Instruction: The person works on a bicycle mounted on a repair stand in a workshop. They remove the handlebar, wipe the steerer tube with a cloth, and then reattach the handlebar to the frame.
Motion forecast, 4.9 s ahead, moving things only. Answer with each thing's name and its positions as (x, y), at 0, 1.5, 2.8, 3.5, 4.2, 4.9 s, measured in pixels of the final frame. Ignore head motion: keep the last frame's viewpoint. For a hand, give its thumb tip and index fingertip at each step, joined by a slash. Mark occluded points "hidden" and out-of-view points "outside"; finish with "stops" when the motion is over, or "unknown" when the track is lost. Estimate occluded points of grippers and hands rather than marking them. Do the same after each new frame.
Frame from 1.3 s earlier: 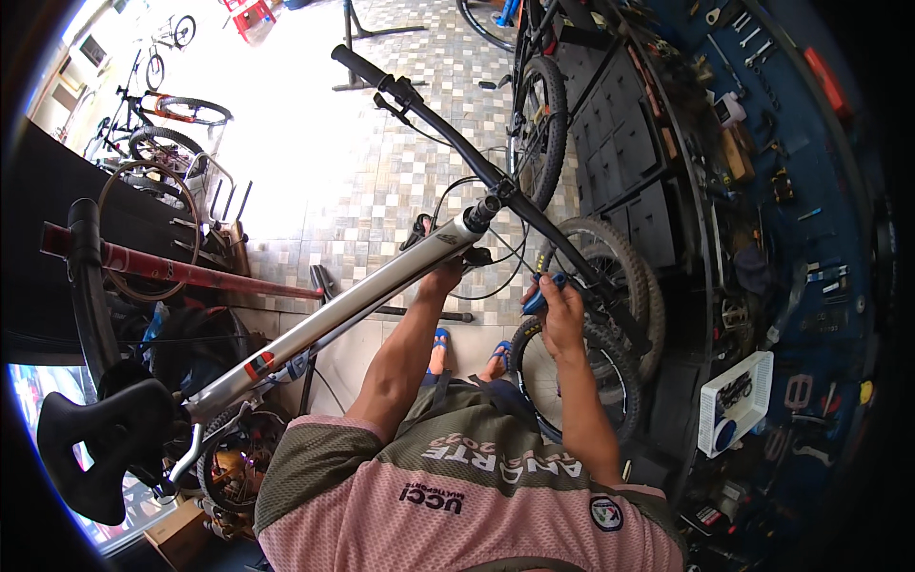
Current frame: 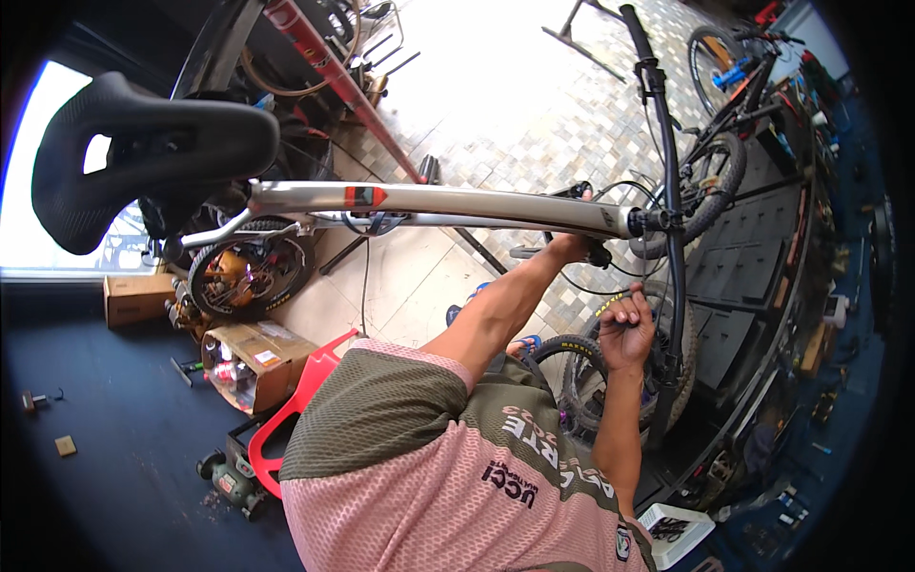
black handlebar with stem: (672, 220) (672, 220) (672, 220) (672, 220) (667, 237) (668, 243)
black suspension fork: (590, 250) (586, 249) (560, 254) (578, 250) (572, 257) (556, 258)
left hand: (588, 193)/(599, 220) (589, 213)/(598, 220) (582, 212)/(591, 219) (560, 212)/(587, 214) (596, 241)/(585, 234) (584, 250)/(579, 242)
right hand: (641, 296)/(635, 284) (621, 309)/(622, 292) (602, 307)/(601, 298) (751, 421)/(757, 431) (643, 250)/(659, 221) (647, 257)/(659, 227)

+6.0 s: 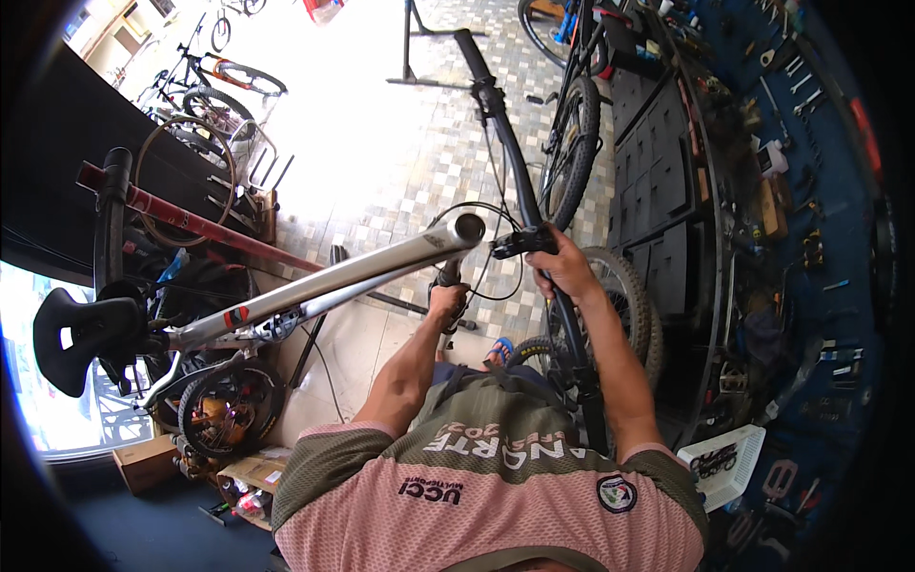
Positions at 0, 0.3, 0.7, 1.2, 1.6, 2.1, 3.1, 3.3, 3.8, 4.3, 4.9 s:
black handlebar with stem: (538, 239) (542, 272) (522, 286) (508, 296) (503, 311) (459, 337) stops
black suspension fork: (450, 293) (454, 328) (403, 309) (420, 349) (409, 365) (414, 373) (409, 381) (412, 370) (409, 383) stops
left hand: (469, 285)/(465, 293) (474, 317)/(469, 324) (416, 312)/(425, 309) (424, 333)/(422, 332) (426, 364)/(417, 357) (429, 376)/(426, 364) (129, 347)/(134, 344) (140, 347)/(126, 348) (133, 381)/(146, 379) (126, 337)/(130, 336) (149, 347)/(126, 334)
right hand: (528, 260)/(523, 231) (536, 290)/(535, 277) (515, 304)/(520, 294) (509, 305)/(510, 304) (505, 326)/(512, 315) (456, 405)/(456, 378) (434, 411)/(440, 399) (433, 401)/(441, 391) (433, 410)/(438, 395) (428, 407)/(435, 394) (420, 413)/(428, 403)

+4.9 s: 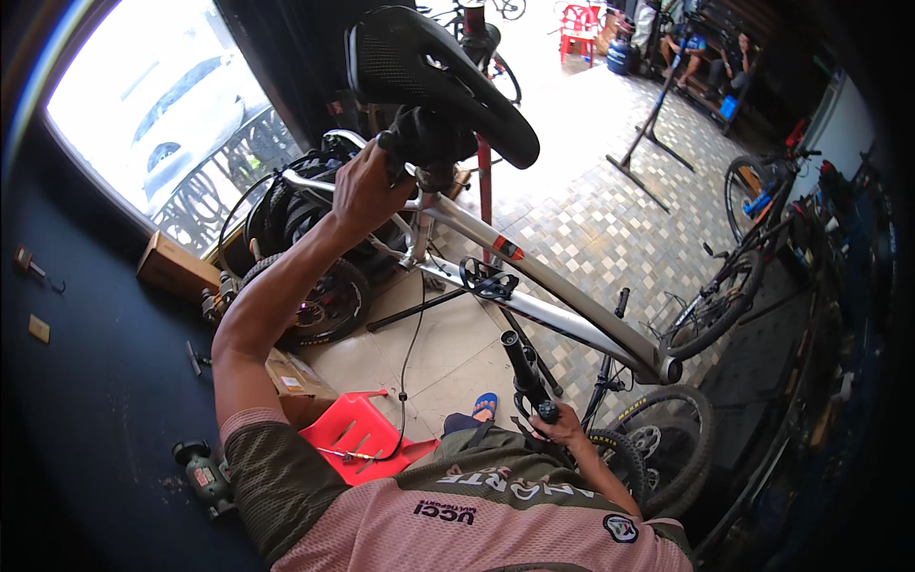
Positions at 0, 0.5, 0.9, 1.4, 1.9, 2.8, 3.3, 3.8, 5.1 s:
black suspension fork: (535, 390) (552, 389) (565, 403) (566, 409) (548, 387) (565, 400) (572, 412) (587, 425) (605, 436)
dark grey cloth: hidden hidden hidden hidden hidden (558, 415) (577, 444) (591, 440) (688, 443)
left hand: (406, 180)/(398, 147) (525, 439)/(539, 410) (570, 445)/(587, 412) (571, 434)/(577, 421) (567, 424)/(560, 417) (565, 454)/(577, 431) (563, 463)/(573, 456) (557, 477)/(570, 469) (573, 479)/(576, 467)
right hand: (529, 422)/(538, 418) (538, 424)/(545, 412) (555, 430)/(568, 414) (742, 544)/(746, 544) unknown

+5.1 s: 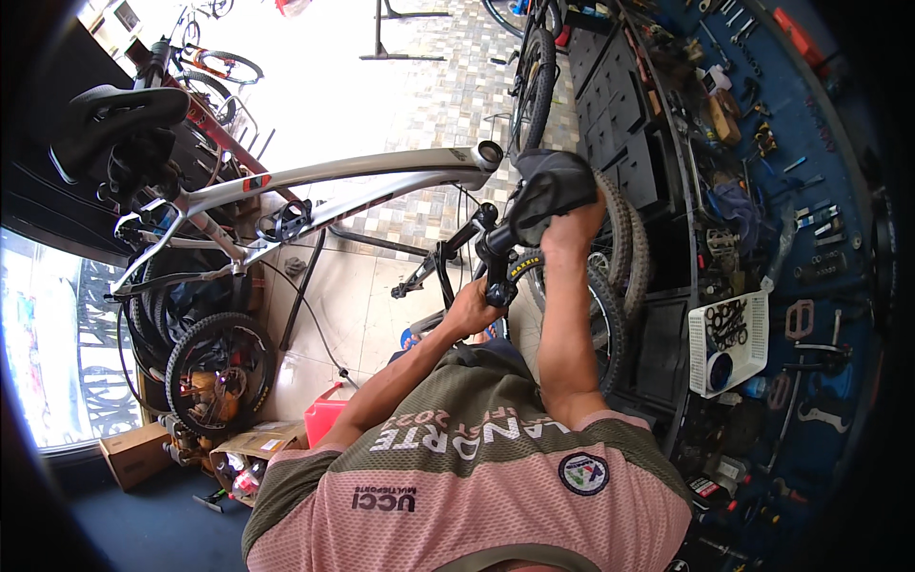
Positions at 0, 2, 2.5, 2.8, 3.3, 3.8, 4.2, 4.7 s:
black suspension fork: (493, 253) (492, 318) (497, 254) (491, 256) (495, 264) (497, 286) (485, 258) (481, 255)
dark grey cloth: (550, 189) (506, 301) (498, 240) (498, 266) (515, 274) (509, 298) (502, 275) (480, 262)
left hand: (503, 310)/(496, 298) (459, 353)/(469, 343) (498, 309)/(497, 292) (494, 313)/(497, 297) (496, 320)/(497, 308) (493, 335)/(491, 321) (489, 315)/(485, 303) (483, 317)/(490, 289)
right hand: (579, 168)/(569, 157) (503, 335)/(496, 297) (492, 241)/(502, 224) (493, 270)/(495, 245) (510, 282)/(509, 254) (501, 287)/(491, 274) (507, 267)/(507, 252) (481, 249)/(490, 225)

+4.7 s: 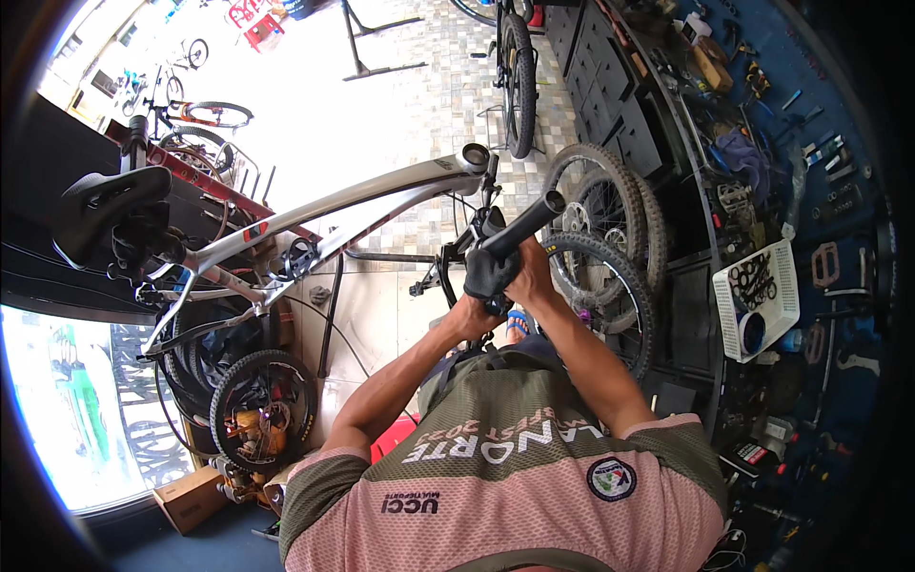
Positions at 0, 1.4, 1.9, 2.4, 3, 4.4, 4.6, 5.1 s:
black suspension fork: (490, 257) (502, 237) (495, 225) (501, 230) (523, 231) (506, 252) (508, 253) (515, 253)
dark grey cloth: (489, 266) (554, 151) (560, 250) (514, 267) (519, 258) (531, 282) (580, 251) (545, 266)
left hand: (503, 318)/(505, 289) (525, 286)/(512, 280) (536, 270)/(531, 247) (524, 289)/(534, 262) (537, 291)/(548, 279) (528, 313)/(520, 283) (524, 306)/(510, 288) (530, 299)/(520, 277)
right hand: (487, 253)/(492, 228) (590, 123)/(571, 107) (559, 255)/(557, 233) (526, 261)/(532, 237) (522, 237)/(541, 233) (543, 258)/(534, 244) (610, 236)/(598, 221) (539, 276)/(532, 275)

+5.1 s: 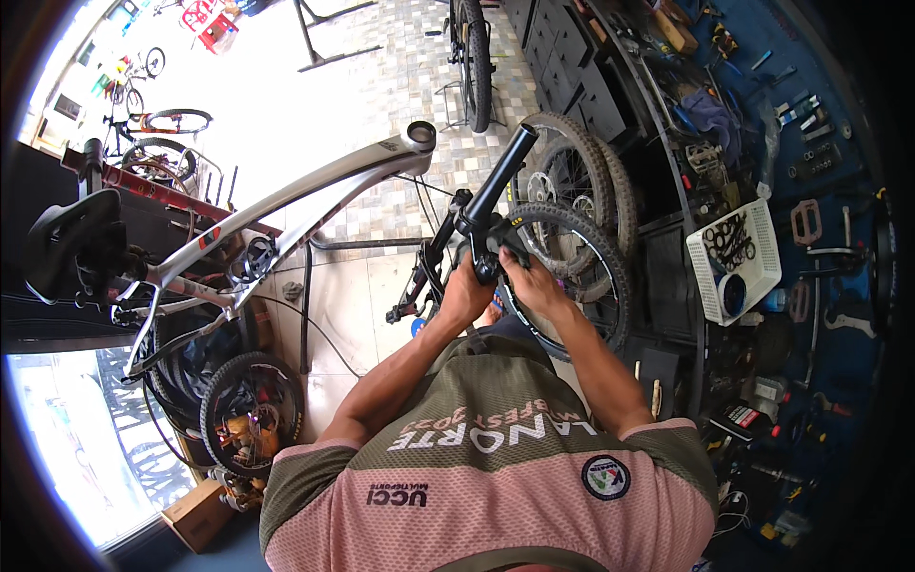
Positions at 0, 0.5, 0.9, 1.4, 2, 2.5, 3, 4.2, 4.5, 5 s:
black suspension fork: (475, 229) (487, 259) (506, 269) (519, 264) (521, 270) (525, 275) (536, 274) (520, 178) (511, 155) (506, 149)
dark grey cloth: (506, 240) (495, 211) (491, 229) (507, 240) (555, 223) (539, 226) (528, 212) (471, 257) (460, 266) (450, 221)
left hand: (494, 275)/(482, 254) (498, 313)/(489, 299) (500, 333)/(491, 281) (508, 323)/(506, 299) (514, 330)/(509, 304) (502, 325)/(504, 303) (507, 322)/(511, 302) (520, 247)/(512, 219) (525, 234)/(512, 204) (533, 224)/(508, 198)
right hand: (500, 251)/(494, 250) (517, 262)/(498, 225) (504, 241)/(489, 227) (513, 245)/(500, 233) (557, 236)/(549, 236) (557, 244)/(542, 243) (518, 210)/(523, 210) (534, 256)/(524, 253) (484, 259)/(496, 248) (445, 216)/(474, 190)

